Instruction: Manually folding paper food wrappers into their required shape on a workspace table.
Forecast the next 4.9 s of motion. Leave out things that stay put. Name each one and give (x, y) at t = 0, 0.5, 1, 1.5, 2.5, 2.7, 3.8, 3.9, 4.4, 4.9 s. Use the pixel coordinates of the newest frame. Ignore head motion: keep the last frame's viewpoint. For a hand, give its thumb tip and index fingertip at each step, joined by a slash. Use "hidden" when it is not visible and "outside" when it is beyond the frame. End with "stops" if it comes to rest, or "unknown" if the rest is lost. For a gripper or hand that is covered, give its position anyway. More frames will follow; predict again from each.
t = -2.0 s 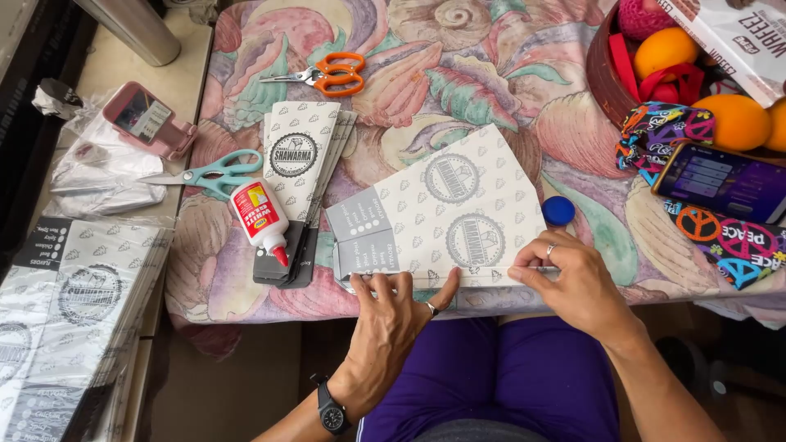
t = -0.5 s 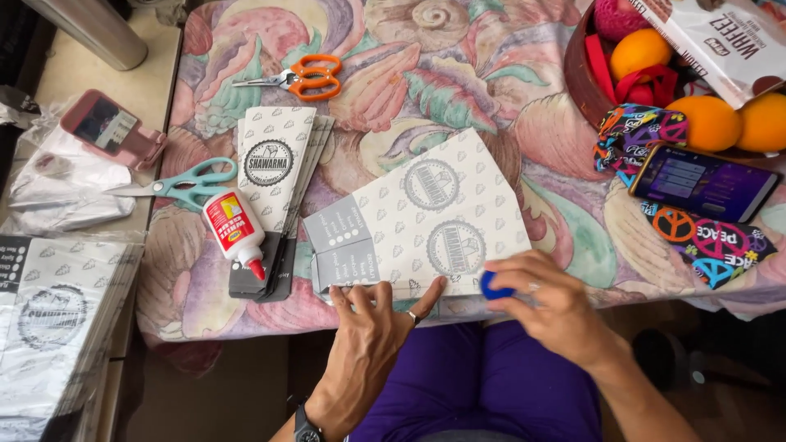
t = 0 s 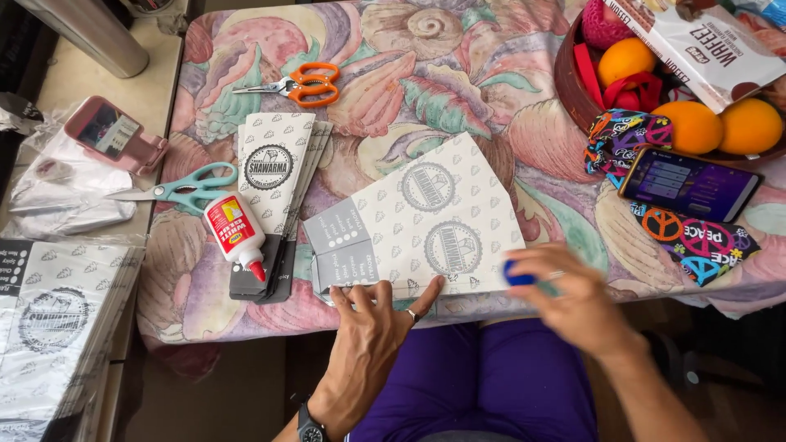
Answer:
blue bottle cap: (518, 273) (505, 277) (431, 292) (391, 289) (307, 287) (373, 289) (293, 283) stops
left hand: (366, 303)/(444, 276) (365, 316)/(392, 282) (362, 314)/(376, 278) (365, 308)/(382, 282) (320, 296)/(310, 285) (384, 302)/(376, 289) (343, 295)/(341, 311) (341, 296)/(337, 316) (408, 314)/(409, 295) (413, 309)/(402, 291)
right hand: (511, 288)/(510, 273) (497, 296)/(502, 280) (422, 311)/(423, 284) (380, 314)/(381, 277) (429, 298)/(427, 285) (434, 297)/(425, 287) (428, 287)/(431, 285) (427, 286)/(432, 287) (428, 267)/(441, 286) (423, 263)/(429, 279)

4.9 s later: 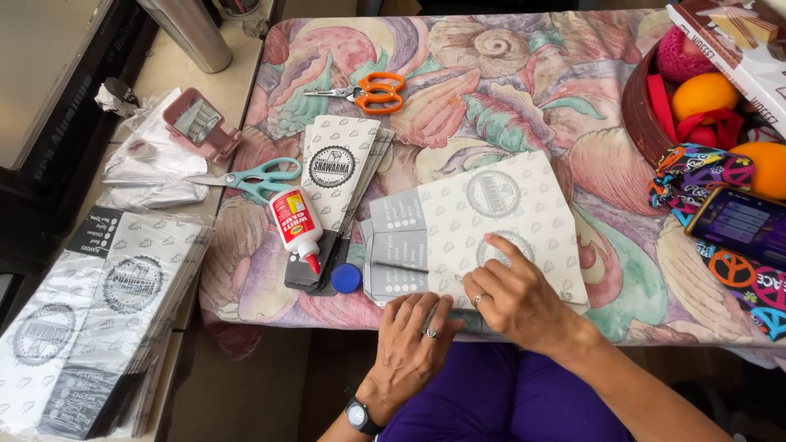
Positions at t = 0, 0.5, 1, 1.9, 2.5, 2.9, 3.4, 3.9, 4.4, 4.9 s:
blue bottle cap: (346, 277) (346, 277) (346, 277) (346, 277) (346, 277) (346, 277) (346, 277) (346, 277) (346, 277) (365, 261)
printed shawarma paper wrapper: (481, 231) (481, 237) (479, 250) (481, 261) (481, 262) (481, 263) (480, 267) (479, 264) (485, 264) (495, 263)
left hand: (460, 317)/(451, 297) (463, 312)/(447, 276) (460, 308)/(446, 275) (415, 270)/(408, 286) (416, 277)/(418, 278) (414, 275)/(431, 272) (424, 282)/(445, 274) (442, 291)/(457, 273) (469, 317)/(469, 296) (462, 312)/(471, 299)
right hand: (476, 272)/(480, 290) (461, 179)/(457, 171) (467, 258)/(467, 247) (523, 290)/(513, 290) (548, 292)/(540, 292) (546, 284)/(545, 293) (552, 295)/(547, 296) (556, 296)/(525, 292) (439, 262)/(441, 263) (384, 260)/(378, 254)

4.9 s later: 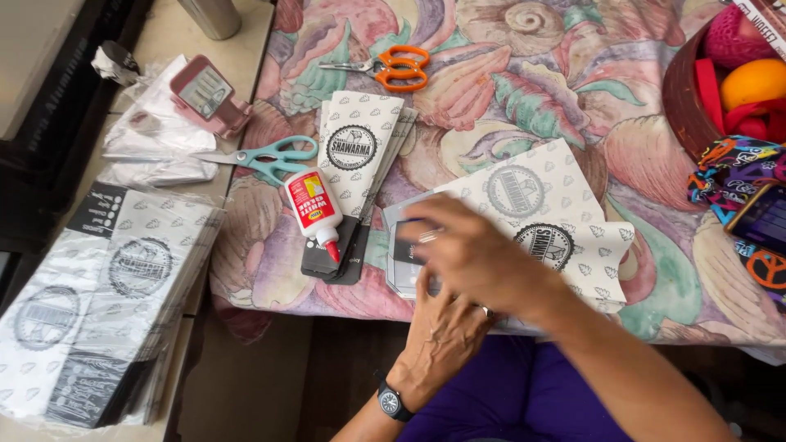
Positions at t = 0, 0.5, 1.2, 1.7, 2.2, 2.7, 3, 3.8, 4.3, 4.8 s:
blue bottle cap: (389, 249) (411, 233) (465, 227) (616, 217) (401, 229) (645, 243) (608, 272) (657, 275) stops
printed shawarma paper wrapper: (528, 255) (529, 252) (517, 259) (518, 260) (521, 255) (519, 246) (512, 249) (525, 239) (517, 245) (429, 153)
left hand: (490, 305)/(500, 292) (478, 301)/(505, 284) (483, 302)/(510, 274) (488, 302)/(510, 275) (487, 293)/(508, 272) (482, 281)/(512, 264) (461, 272)/(503, 260) (463, 270)/(506, 258) (482, 276)/(494, 273) (364, 186)/(371, 171)
right hand: (414, 250)/(407, 243) (412, 239)/(398, 226) (462, 235)/(451, 224) (612, 233)/(603, 212) (404, 236)/(389, 227) (643, 255)/(638, 230) (607, 287)/(608, 274) (623, 276)/(602, 292) (604, 273)/(589, 272) (602, 244)/(617, 211)

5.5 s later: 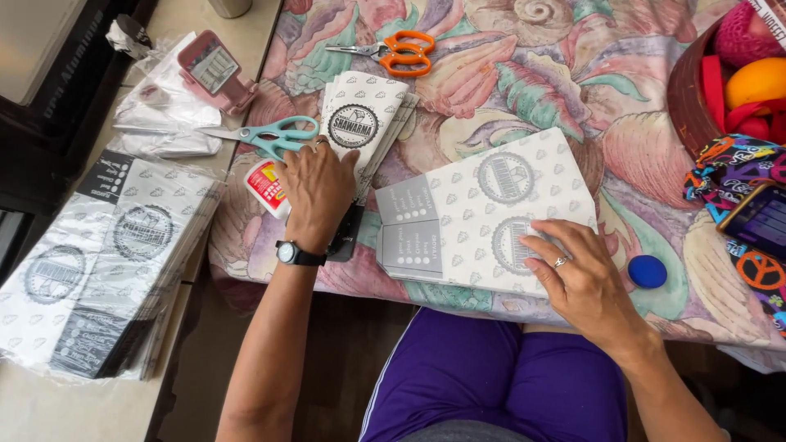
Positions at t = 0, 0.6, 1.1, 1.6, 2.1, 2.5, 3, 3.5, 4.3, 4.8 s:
printed shawarma paper wrapper: (350, 141) (342, 159) stops
left hand: (356, 156)/(325, 153) (410, 284)/(391, 228) (405, 283)/(381, 214) (416, 288)/(384, 221) (413, 288)/(382, 225) (411, 292)/(373, 224) (409, 287)/(395, 254) (407, 284)/(391, 246) (451, 285)/(448, 275) (448, 288)/(447, 276)
right hand: (526, 263)/(521, 241) (564, 312)/(589, 262) (561, 313)/(601, 254) (558, 313)/(612, 262) (557, 307)/(608, 249) (567, 317)/(613, 262) (543, 302)/(553, 281) (511, 291)/(513, 283) (513, 289)/(516, 285) (513, 297)/(516, 284)

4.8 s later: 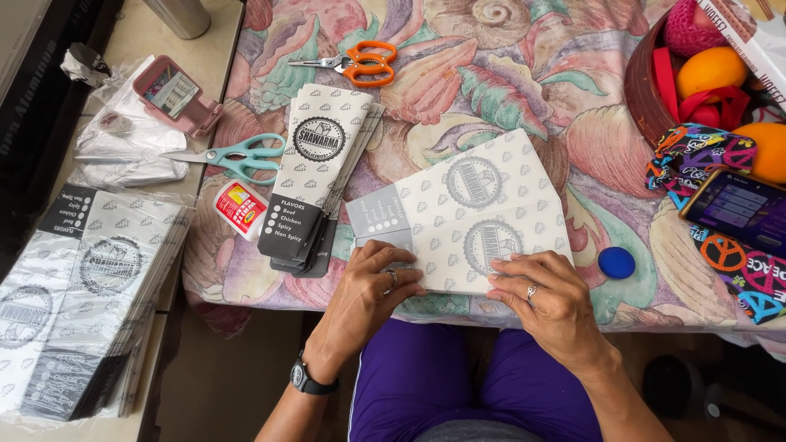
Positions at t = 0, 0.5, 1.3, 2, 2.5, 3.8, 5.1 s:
left hand: (424, 289)/(422, 276) (425, 273)/(416, 273) (408, 280)/(402, 274) (378, 269)/(371, 275) (380, 266)/(371, 270) (435, 335)/(459, 273) (435, 334)/(456, 277)
right hand: (488, 292)/(490, 279) (479, 292)/(490, 274) (446, 282)/(450, 280) (452, 274)/(457, 284) (454, 271)/(457, 272) (496, 277)/(511, 276) (607, 264)/(614, 252)

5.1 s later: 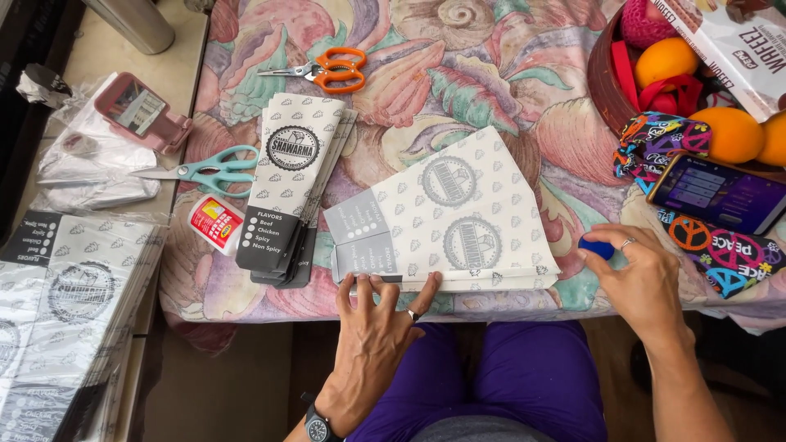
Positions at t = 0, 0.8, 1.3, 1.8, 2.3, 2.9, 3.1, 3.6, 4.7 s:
blue bottle cap: (596, 248) (445, 283) (418, 288) (399, 280) (420, 284) (316, 277) (413, 280) hidden (305, 264)
left hand: (422, 332)/(438, 274) (421, 329)/(433, 274) (431, 324)/(404, 268) (430, 316)/(403, 266) (450, 291)/(421, 268) (338, 277)/(315, 267) (431, 284)/(414, 269) (324, 279)/(325, 258) (354, 276)/(348, 265)
right hand: (582, 251)/(588, 238) (443, 291)/(440, 279) (411, 295)/(407, 273) (394, 289)/(397, 247) (456, 294)/(457, 281) (467, 295)/(464, 283) (468, 293)/(464, 282) (460, 291)/(459, 276) (468, 272)/(458, 264)

